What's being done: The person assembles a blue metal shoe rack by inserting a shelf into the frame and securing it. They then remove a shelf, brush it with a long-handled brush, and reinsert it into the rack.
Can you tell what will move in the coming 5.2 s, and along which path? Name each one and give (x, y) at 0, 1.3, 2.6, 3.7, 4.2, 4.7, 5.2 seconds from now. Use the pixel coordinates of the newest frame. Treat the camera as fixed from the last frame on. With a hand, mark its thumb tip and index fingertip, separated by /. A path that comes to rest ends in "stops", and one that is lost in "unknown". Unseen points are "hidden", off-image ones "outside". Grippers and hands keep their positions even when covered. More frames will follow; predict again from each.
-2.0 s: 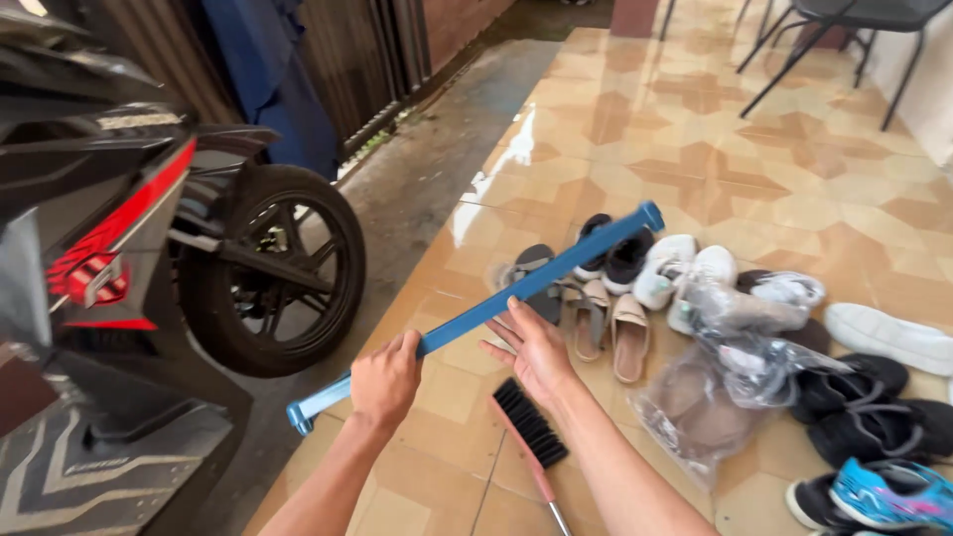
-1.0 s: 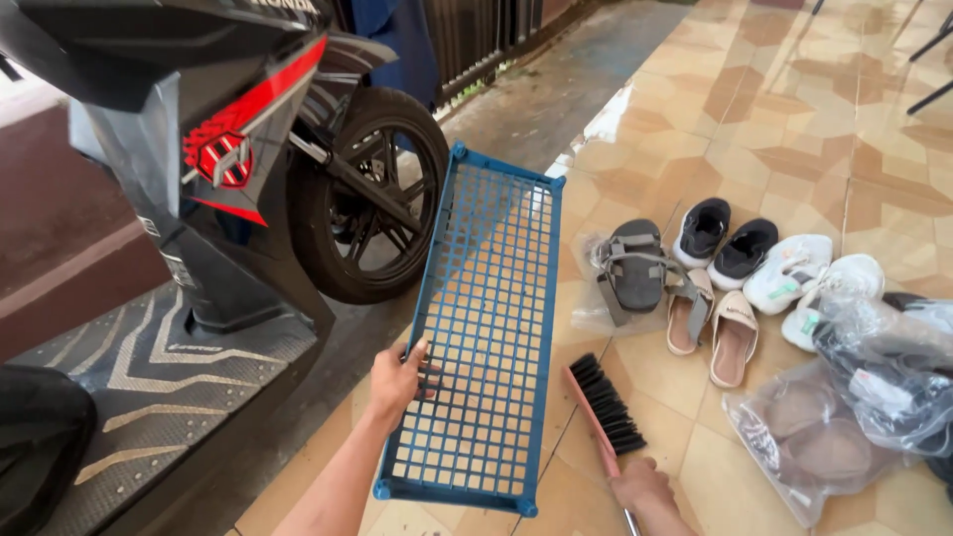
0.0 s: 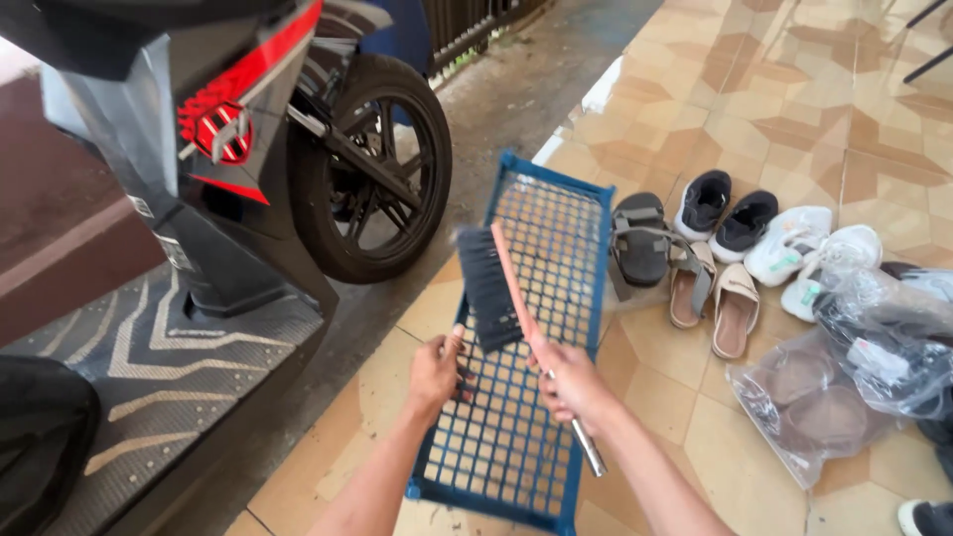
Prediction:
blue plastic grid shelf: (521, 335) (479, 320) (488, 253) (484, 266) (482, 263) (491, 269) (522, 266)
pink hand brush with black bristles: (514, 313) (485, 324) (517, 334) (585, 308) (539, 284) (549, 276) (562, 263)
left hand: (461, 329)/(466, 354) (413, 318)/(418, 348) (429, 278)/(453, 298) (437, 279)/(453, 302) (431, 275)/(449, 296) (452, 275)/(457, 293) (533, 359)/(504, 327)
right hand: (538, 336)/(533, 363) (516, 350)/(511, 353) (553, 387)/(546, 371) (603, 339)/(605, 334) (564, 331)/(548, 326) (572, 319)/(555, 339) (518, 298)/(535, 318)

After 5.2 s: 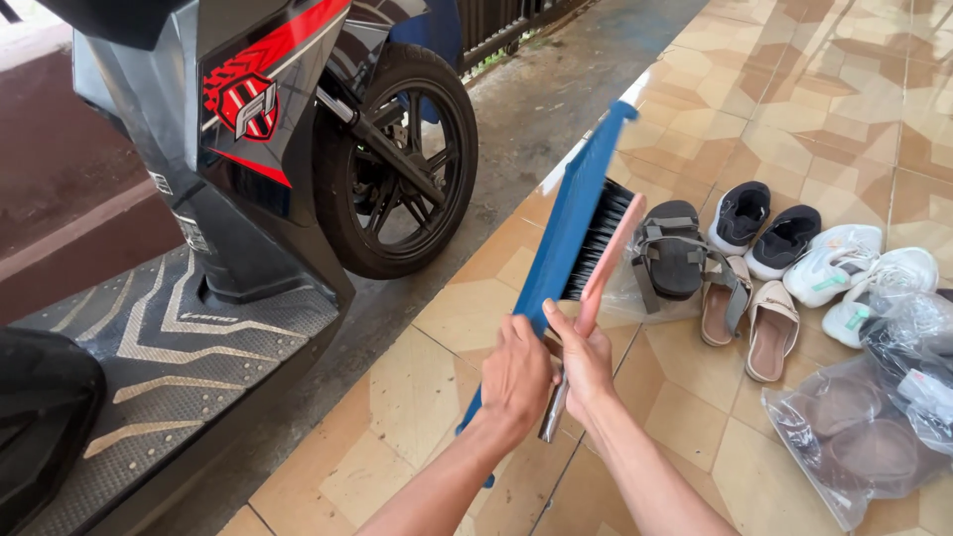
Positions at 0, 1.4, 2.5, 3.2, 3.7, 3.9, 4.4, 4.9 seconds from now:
blue plastic grid shelf: (551, 275) (534, 333) (517, 301) (502, 256) (497, 264) (500, 267) (502, 280) (501, 285)
pink hand brush with black bristles: (596, 275) (574, 257) (505, 326) (545, 361) (554, 359) (553, 368) (609, 354) (578, 348)
left hand: (556, 372)/(528, 337) (467, 312)/(470, 339) (455, 299)/(461, 320) (448, 283)/(468, 303) (447, 285)/(466, 299) (449, 288)/(468, 308) stops
right hand: (546, 308)/(562, 330) (588, 278)/(573, 302) (533, 362)/(518, 391) (581, 424)/(577, 417) (584, 422)/(574, 428) (589, 423)/(579, 418) (629, 409)/(626, 399) (615, 399)/(610, 395)

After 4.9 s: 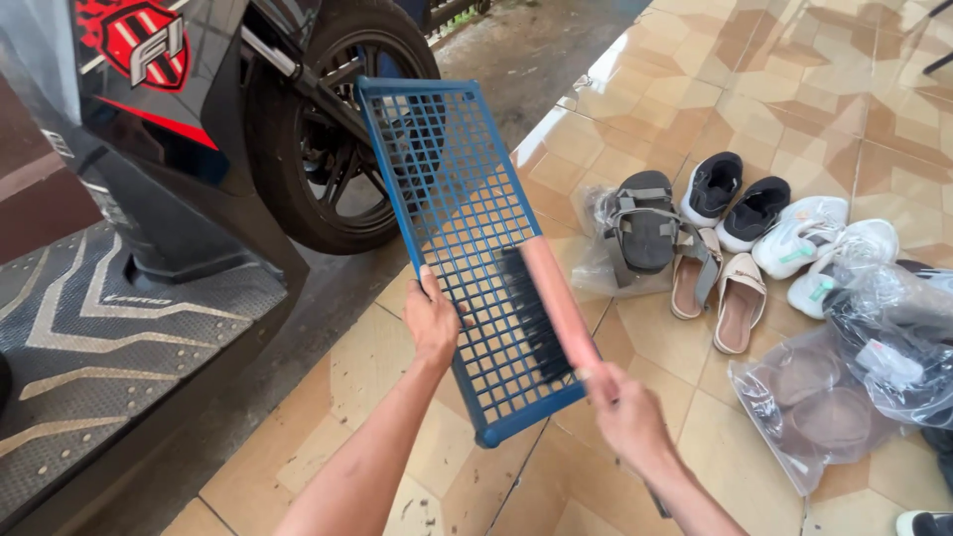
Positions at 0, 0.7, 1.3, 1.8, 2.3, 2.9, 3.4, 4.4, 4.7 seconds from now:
blue plastic grid shelf: (476, 261) (489, 259) (512, 283) (493, 281) (516, 295) (515, 297) (531, 308) (547, 322) (558, 330)
pink hand brush with black bristles: (557, 328) (482, 331) (503, 330) (569, 321) (508, 324) (651, 281) (624, 291) (542, 267) (592, 244)
left hand: (425, 269)/(442, 288) (434, 270)/(444, 296) (444, 294)/(458, 321) (440, 305)/(456, 329) (459, 318)/(466, 347) (447, 322)/(463, 344) (436, 298)/(459, 309) (482, 276)/(495, 296) (496, 286)/(509, 305)
right hand: (593, 381)/(588, 376) (510, 389)/(497, 388) (511, 362)/(510, 330) (573, 339)/(576, 331) (517, 352)/(515, 325) (643, 297)/(650, 297) (613, 310)/(622, 306) (549, 295)/(560, 270) (583, 280)/(600, 261)

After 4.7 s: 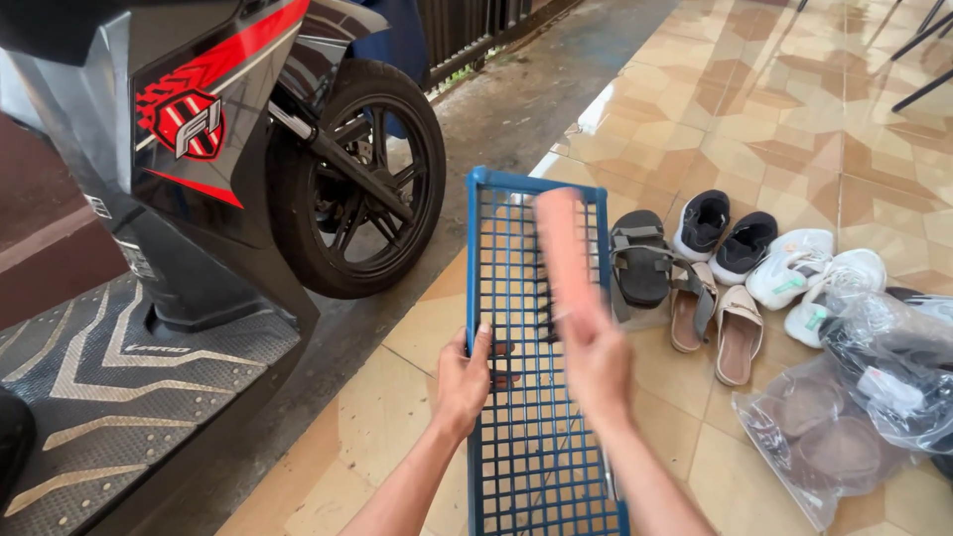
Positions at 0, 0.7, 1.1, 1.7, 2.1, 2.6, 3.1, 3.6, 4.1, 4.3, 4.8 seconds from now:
blue plastic grid shelf: (543, 365) (524, 358) (537, 372) (552, 375) (545, 371) (530, 368) (530, 369) (519, 359) (513, 361) (519, 364) (528, 362)
pink hand brush with black bristles: (569, 283) (495, 313) (549, 295) (539, 296) (562, 282) (614, 287) (544, 300) (509, 322) (546, 352) (555, 355) (540, 359)
left hand: (484, 325)/(497, 343) (459, 339)/(473, 337) (473, 340)/(485, 353) (490, 348)/(499, 366) (487, 352)/(497, 366) (474, 348)/(483, 364) (469, 341)/(480, 357) (457, 337)/(466, 357) (461, 317)/(448, 274) (471, 317)/(470, 289) (467, 308)/(474, 323)
right hand: (562, 316)/(579, 298) (511, 341)/(513, 312) (552, 312)/(542, 297) (543, 300)/(539, 328) (571, 285)/(572, 318) (600, 302)/(613, 295) (547, 318)/(560, 296) (528, 335)/(528, 359) (582, 357)/(597, 405) (589, 359)/(607, 408) (579, 362)/(581, 407)

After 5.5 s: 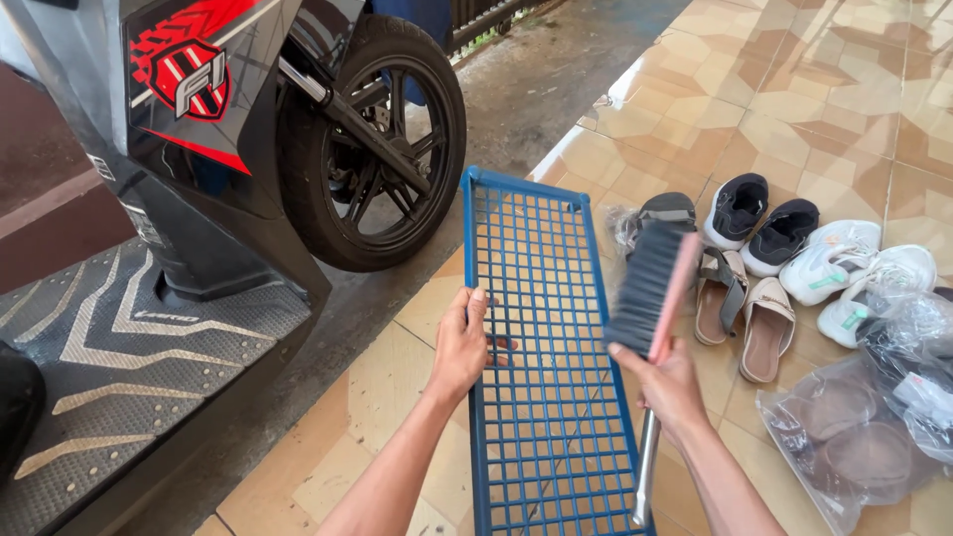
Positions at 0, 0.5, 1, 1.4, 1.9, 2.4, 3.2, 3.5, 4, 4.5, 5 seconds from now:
blue plastic grid shelf: (548, 360) (562, 356) (572, 382) (564, 360) (542, 358) (554, 344) (558, 352) (590, 355) (578, 364) (541, 348) (540, 335)
pink hand brush with black bristles: (655, 316) (672, 316) (656, 305) (666, 293) (675, 293) (533, 343) (528, 318) (562, 308) (595, 300) (621, 327) (624, 342)
left hand: (481, 289)/(496, 308) (425, 274)/(443, 296) (425, 306)/(424, 318) (415, 305)/(395, 297) (474, 295)/(490, 327) (489, 292)/(503, 323) (471, 295)/(507, 316) (495, 297)/(538, 326) (517, 304)/(533, 331) (464, 282)/(483, 300) (464, 276)/(485, 295)
right hand: (614, 350)/(639, 348) (623, 349)/(647, 338) (616, 356)/(640, 335) (632, 348)/(633, 339) (650, 301)/(663, 324) (533, 372)/(543, 372) (540, 338)/(527, 350) (570, 311)/(563, 338) (591, 309)/(596, 323) (615, 338)/(620, 353) (623, 365)/(630, 370)

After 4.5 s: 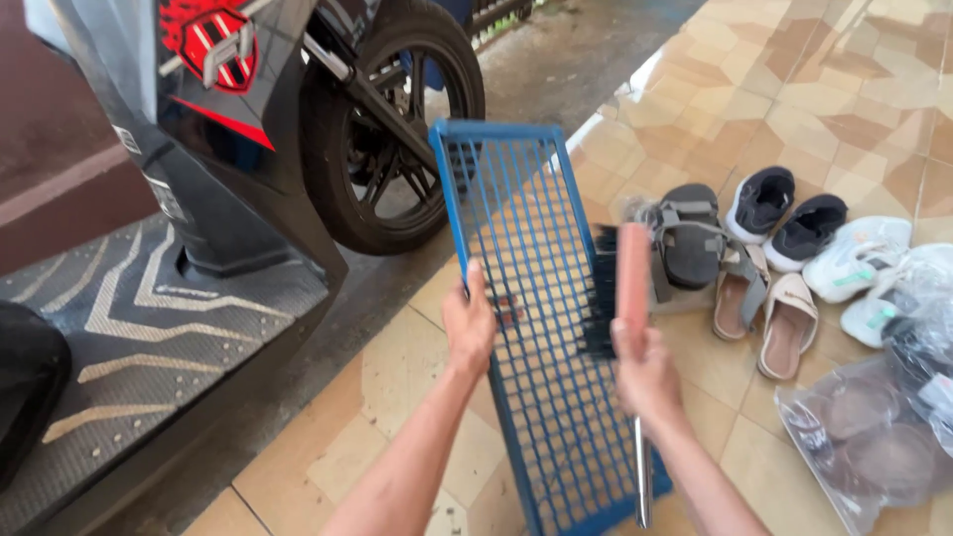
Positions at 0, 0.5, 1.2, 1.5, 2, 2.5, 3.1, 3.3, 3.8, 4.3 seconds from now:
blue plastic grid shelf: (548, 331) (547, 318) (560, 303) (546, 305) (537, 313) (536, 317) (555, 353) (571, 354) (587, 364) (601, 366)
pink hand brush with black bristles: (628, 313) (631, 328) (562, 369) (578, 388) (617, 365) (643, 341) (617, 323) (580, 338) (593, 315) (609, 290)
left hand: (473, 264)/(492, 283) (473, 258)/(494, 278) (464, 256)/(492, 276) (453, 263)/(484, 279) (453, 265)/(481, 283) (461, 271)/(487, 290) (491, 295)/(505, 327) (506, 302)/(521, 335) (525, 318)/(539, 347) (540, 324)/(547, 359)
right hand: (621, 323)/(627, 340) (629, 350)/(636, 356) (589, 395)/(579, 392) (601, 415)/(600, 421) (636, 394)/(626, 399) (643, 360)/(640, 358) (621, 345)/(609, 352) (591, 357)/(588, 361) (602, 334)/(594, 342) (617, 313)/(607, 325)

